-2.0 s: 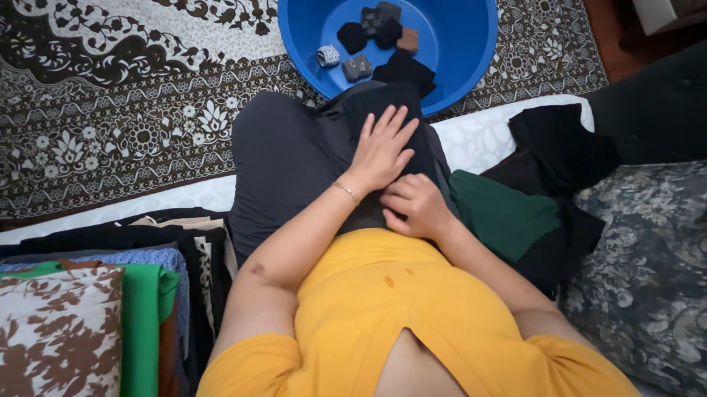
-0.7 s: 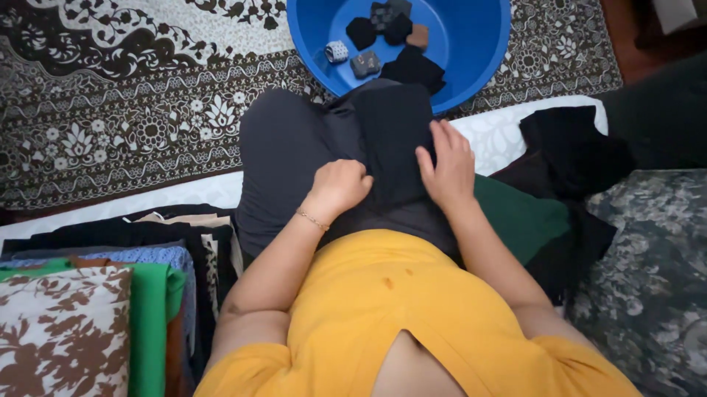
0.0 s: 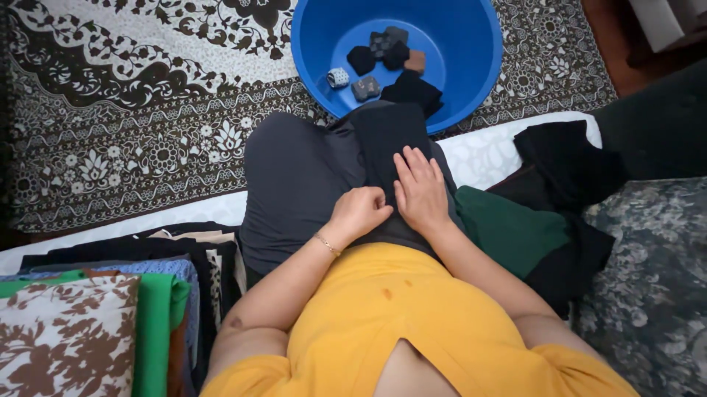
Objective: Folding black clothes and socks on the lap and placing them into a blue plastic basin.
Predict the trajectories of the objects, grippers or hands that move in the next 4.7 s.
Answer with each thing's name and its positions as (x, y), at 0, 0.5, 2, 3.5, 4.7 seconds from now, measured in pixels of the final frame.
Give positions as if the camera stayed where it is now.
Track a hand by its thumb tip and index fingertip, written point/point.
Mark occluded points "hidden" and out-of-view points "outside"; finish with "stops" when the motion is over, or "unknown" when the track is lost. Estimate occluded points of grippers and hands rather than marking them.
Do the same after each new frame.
left hand: (390, 210)/(377, 209) (387, 208)/(380, 203) (366, 199)/(369, 199) (361, 114)/(359, 107) (377, 152)/(366, 153)
right hand: (397, 184)/(398, 155) (397, 183)/(398, 155) (396, 180)/(399, 150) (376, 197)/(387, 153) (374, 206)/(386, 154)

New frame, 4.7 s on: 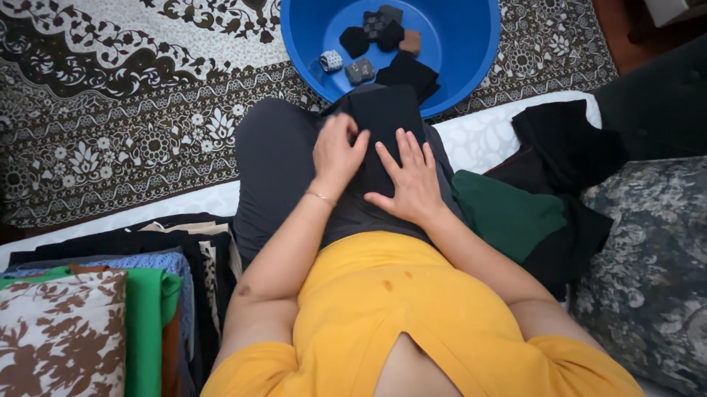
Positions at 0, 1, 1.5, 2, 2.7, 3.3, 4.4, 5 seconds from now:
plain black folded garment: (386, 135) (388, 125) (384, 140) (386, 141) (382, 144) (403, 139) (590, 141) (590, 141)
left hand: (370, 140)/(359, 142) (368, 109)/(364, 96) (352, 175)/(367, 171) (365, 167)/(350, 171) (370, 185)/(355, 194) (371, 198)/(358, 204) (375, 188)/(367, 197) (332, 91)/(336, 88)
right hand: (368, 196)/(379, 143) (420, 99)/(429, 82) (435, 168)/(427, 165) (412, 181)/(413, 166) (402, 195)/(408, 189) (410, 131)/(403, 129) (570, 143)/(545, 128) (318, 210)/(315, 199)

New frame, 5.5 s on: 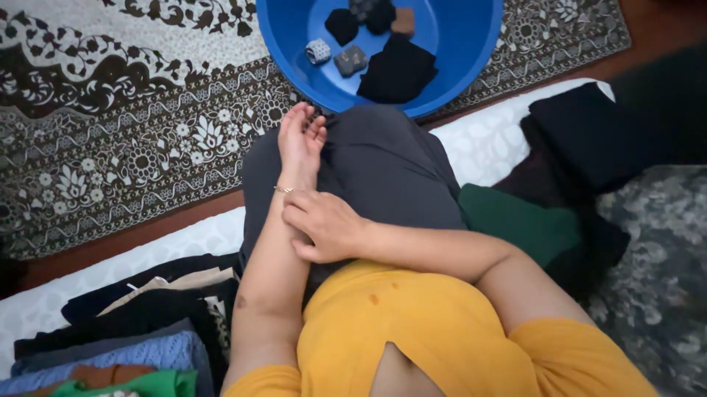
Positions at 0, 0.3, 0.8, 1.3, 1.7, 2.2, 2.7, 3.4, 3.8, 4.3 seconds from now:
black garment with brown print: (397, 72) (397, 72) (397, 72) (397, 72) outside (314, 2) (334, 146) (314, 54) (311, 115) (326, 109)
left hand: (300, 111)/(302, 105) (284, 107)/(286, 100) (258, 131)/(264, 121) (255, 141)/(260, 129) (260, 142)/(265, 131) (265, 136)/(283, 120) (328, 175)/(340, 189) (268, 94)/(253, 63) (205, 122)/(206, 111) (322, 148)/(306, 121)
right hand: (299, 242)/(290, 219) (306, 225)/(303, 206) (394, 93)/(399, 89) (394, 82)/(399, 70) (407, 1)/(396, 1) (435, 50)/(385, 48) (355, 120)/(338, 112) (373, 69)/(375, 10) (393, 66)/(390, 37) (414, 69)/(388, 35)

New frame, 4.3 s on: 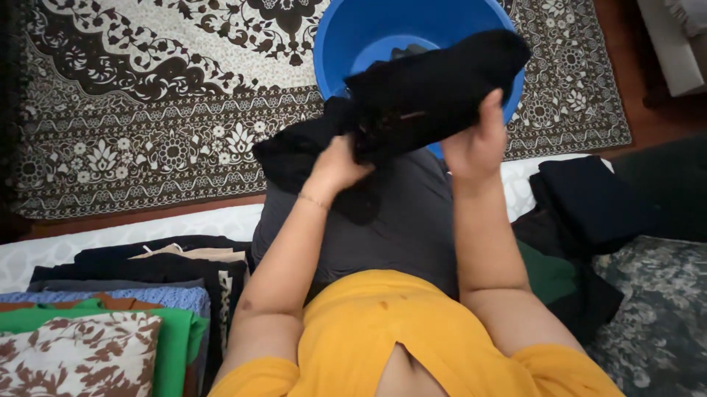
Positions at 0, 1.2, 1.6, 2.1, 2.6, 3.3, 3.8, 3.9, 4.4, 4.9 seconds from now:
black garment with brown print: (392, 116) (373, 133) (355, 158) (363, 158) (367, 159) (389, 147) (393, 148) (392, 154) (397, 140) (392, 139)
left hand: (367, 155)/(356, 127) (325, 147)/(325, 141) (327, 160)/(322, 145) (336, 165)/(326, 160) (324, 157)/(308, 151) (369, 176)/(351, 150) (383, 161)/(366, 110) (382, 161)/(375, 121) (368, 155)/(373, 150) (353, 151)/(352, 146)
right hand: (492, 93)/(471, 58) (418, 140)/(406, 127) (377, 161)/(373, 152) (385, 172)/(384, 166) (416, 159)/(414, 157) (433, 143)/(430, 134) (418, 148)/(414, 147) (417, 145)/(414, 146) (422, 130)/(419, 133) (426, 130)/(423, 132)

